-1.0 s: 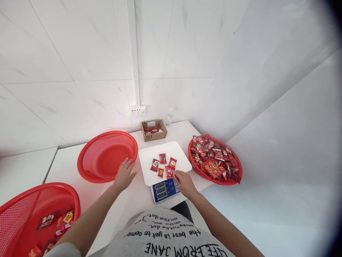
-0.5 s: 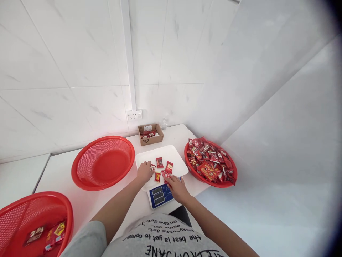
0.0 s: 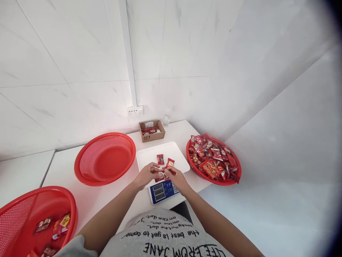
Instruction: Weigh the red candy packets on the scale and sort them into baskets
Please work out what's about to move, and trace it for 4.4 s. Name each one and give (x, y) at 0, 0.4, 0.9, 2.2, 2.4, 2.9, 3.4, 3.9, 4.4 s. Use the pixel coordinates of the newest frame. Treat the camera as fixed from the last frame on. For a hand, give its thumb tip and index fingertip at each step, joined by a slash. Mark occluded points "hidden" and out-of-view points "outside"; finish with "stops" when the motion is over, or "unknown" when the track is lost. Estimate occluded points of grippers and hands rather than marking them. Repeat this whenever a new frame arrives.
dark red candy packet with cartoon face: (156, 170) (158, 173) (153, 167) (127, 163) stops
small red and orange candy packet: (158, 173) (158, 173) (158, 173) (114, 158) (116, 153) stops
red candy packet with white pattern: (164, 173) (164, 174) (166, 172) (166, 171) (165, 171) (148, 167) (134, 161) (123, 155) (123, 155)
dark red candy packet with cartoon face: hidden hidden hidden hidden hidden (163, 170) (169, 168) (171, 174) (169, 173)
left hand: (163, 175)/(160, 168) (162, 169)/(158, 178) (150, 166)/(150, 173) (133, 156)/(132, 154) (149, 164)/(150, 162) (149, 163)/(151, 170) unknown
right hand: (166, 171)/(164, 172) (165, 168)/(165, 172) (166, 170)/(165, 175) (168, 174)/(169, 172) (168, 173)/(166, 171) (160, 173)/(159, 171) (165, 170)/(166, 166) (168, 168)/(170, 167) (167, 165)/(165, 167)

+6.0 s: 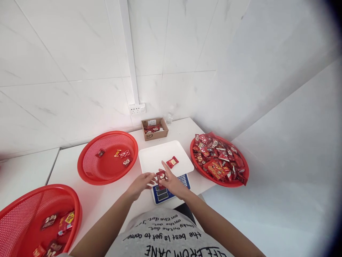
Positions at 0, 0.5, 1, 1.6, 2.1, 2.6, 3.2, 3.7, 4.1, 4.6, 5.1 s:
red candy packet with gold label: (173, 162) (171, 162) (166, 166) (161, 170) (161, 171) (161, 171) (162, 176) (162, 175) (161, 174) (169, 175) (160, 160)
dark red candy packet with cartoon face: (161, 177) (123, 158) (112, 157) stops
left hand: (153, 172)/(153, 176) (122, 159)/(123, 157) (154, 169)/(156, 172) (161, 167)/(164, 169) (159, 165)/(163, 170) (161, 166)/(164, 170) (162, 169)/(160, 172) (160, 169)/(157, 174) (159, 169)/(157, 173) (171, 173)/(170, 176) (159, 160)/(158, 160)
right hand: (159, 181)/(161, 163) (173, 169)/(170, 160) (167, 168)/(165, 166) (161, 176)/(160, 162) (164, 172)/(164, 175) (165, 172)/(164, 175) (166, 171)/(166, 176) (166, 169)/(168, 177) (166, 168)/(167, 174) (171, 175)/(173, 181) (202, 160)/(201, 158)

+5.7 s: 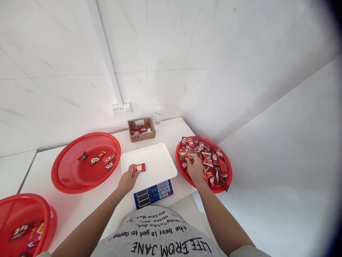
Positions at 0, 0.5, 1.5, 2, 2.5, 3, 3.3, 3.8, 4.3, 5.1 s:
large maroon patterned candy packet: (185, 155) (151, 172) (156, 173) (158, 174) (158, 174) (157, 173) (157, 173) (154, 173) stops
left hand: (139, 171)/(137, 166) (154, 172)/(155, 171) (157, 173)/(157, 173) (155, 169)/(159, 173) (156, 169)/(159, 172) (156, 172)/(156, 174) (156, 173)/(156, 174) (155, 176)/(156, 174) (154, 174)/(154, 173) (156, 176)/(155, 176)
right hand: (187, 158)/(187, 156) (152, 169)/(152, 168) (155, 170)/(153, 172) (156, 171)/(152, 171) (155, 171)/(152, 175) (155, 172)/(152, 172) (155, 172)/(152, 173) (153, 176)/(150, 169) (154, 172)/(151, 169) (155, 172)/(153, 172)

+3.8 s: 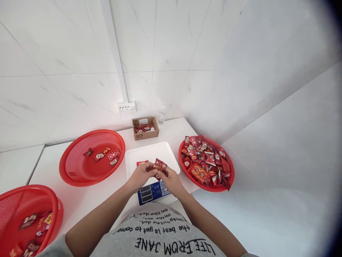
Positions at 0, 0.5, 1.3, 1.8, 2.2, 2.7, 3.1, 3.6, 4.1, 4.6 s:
large maroon patterned candy packet: (159, 168) (158, 168) (159, 170) (160, 169) (159, 167) (158, 165) (161, 171) (161, 169) (158, 158) (155, 156)
left hand: (160, 170)/(160, 169) (160, 169)/(159, 168) (161, 170)/(160, 171) (160, 165)/(161, 167) (160, 164)/(162, 172) (161, 168)/(162, 170) (163, 174)/(162, 180) (160, 170)/(158, 173) (153, 160)/(152, 154) (150, 170)/(150, 165)
right hand: (157, 171)/(154, 165) (159, 167)/(155, 165) (160, 167)/(157, 168) (161, 165)/(157, 165) (159, 167)/(154, 165) (160, 163)/(155, 169) (159, 168)/(156, 177) (166, 169)/(164, 177) (203, 166)/(202, 165) (187, 161)/(184, 163)

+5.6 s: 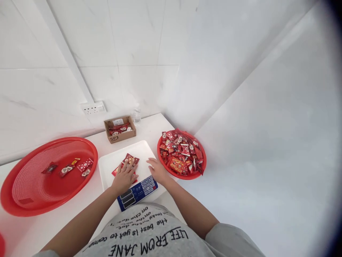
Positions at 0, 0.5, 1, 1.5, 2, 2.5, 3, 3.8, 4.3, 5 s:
red candy packet with gold label: (116, 171) (115, 170) (115, 170) (115, 170) (115, 170) (116, 170) (118, 168) (121, 166) stops
bright red candy packet with round emblem: hidden hidden hidden hidden hidden hidden hidden hidden (164, 148) (138, 170)
left hand: (136, 175)/(138, 165) (129, 176)/(128, 165) (122, 182)/(121, 170) (124, 181)/(123, 170) (127, 188)/(124, 176) (127, 182)/(121, 170) (134, 174)/(133, 163) (128, 185)/(128, 174) (127, 183)/(126, 174) (130, 187)/(128, 176)
right hand: (151, 165)/(146, 160) (193, 160)/(196, 152) (192, 162)/(194, 158) (190, 166)/(187, 160) (180, 160)/(179, 155) (137, 180)/(133, 174) (162, 166)/(160, 162) (166, 161)/(166, 161) (168, 153)/(165, 154) (144, 168)/(141, 164)

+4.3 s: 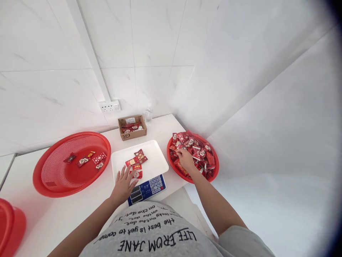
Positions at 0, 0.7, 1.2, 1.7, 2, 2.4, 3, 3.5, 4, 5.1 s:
red plastic mesh basket: (72, 164) (72, 164) (72, 164) (72, 164) (72, 164) (72, 164) (72, 164) (41, 200) outside outside
red plastic mesh basket: (5, 226) (5, 226) (5, 226) (5, 226) (5, 226) (5, 226) (5, 226) (5, 226) outside (79, 155)
bright red candy packet with round emblem: (174, 148) (147, 168) stops
left hand: (136, 180)/(136, 170) (138, 184)/(137, 173) (133, 179)/(139, 171) (135, 174)/(139, 170) (138, 172)/(141, 165) (135, 177)/(136, 168) (122, 165)/(117, 157) unknown
right hand: (177, 154)/(174, 155) (153, 167)/(150, 162) (146, 174)/(143, 172) (152, 177)/(148, 171) stops

